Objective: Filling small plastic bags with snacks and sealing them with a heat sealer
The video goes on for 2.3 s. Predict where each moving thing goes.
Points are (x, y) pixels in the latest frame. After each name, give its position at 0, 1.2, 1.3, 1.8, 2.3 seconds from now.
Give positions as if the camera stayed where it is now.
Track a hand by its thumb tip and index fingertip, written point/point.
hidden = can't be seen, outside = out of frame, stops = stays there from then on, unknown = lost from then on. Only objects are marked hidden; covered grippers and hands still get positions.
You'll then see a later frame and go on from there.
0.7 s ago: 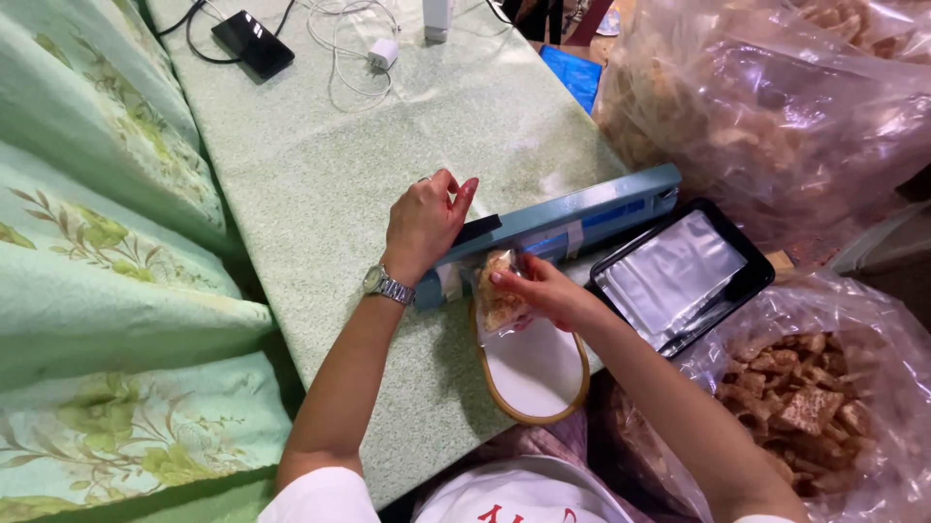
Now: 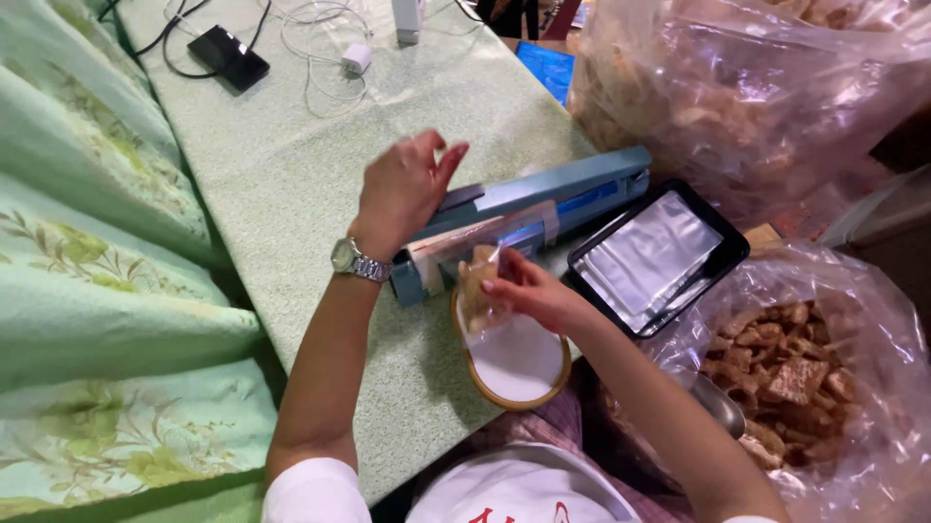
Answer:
blue heat sealer with black handle: (524, 218) (481, 215) stops
metal scoop: (716, 405) (716, 405) (716, 405) (710, 430) (721, 441)
right hand: (487, 288)/(488, 260) (765, 432)/(746, 393) (724, 425)/(726, 398) (735, 473)/(752, 457) (771, 485)/(767, 475)

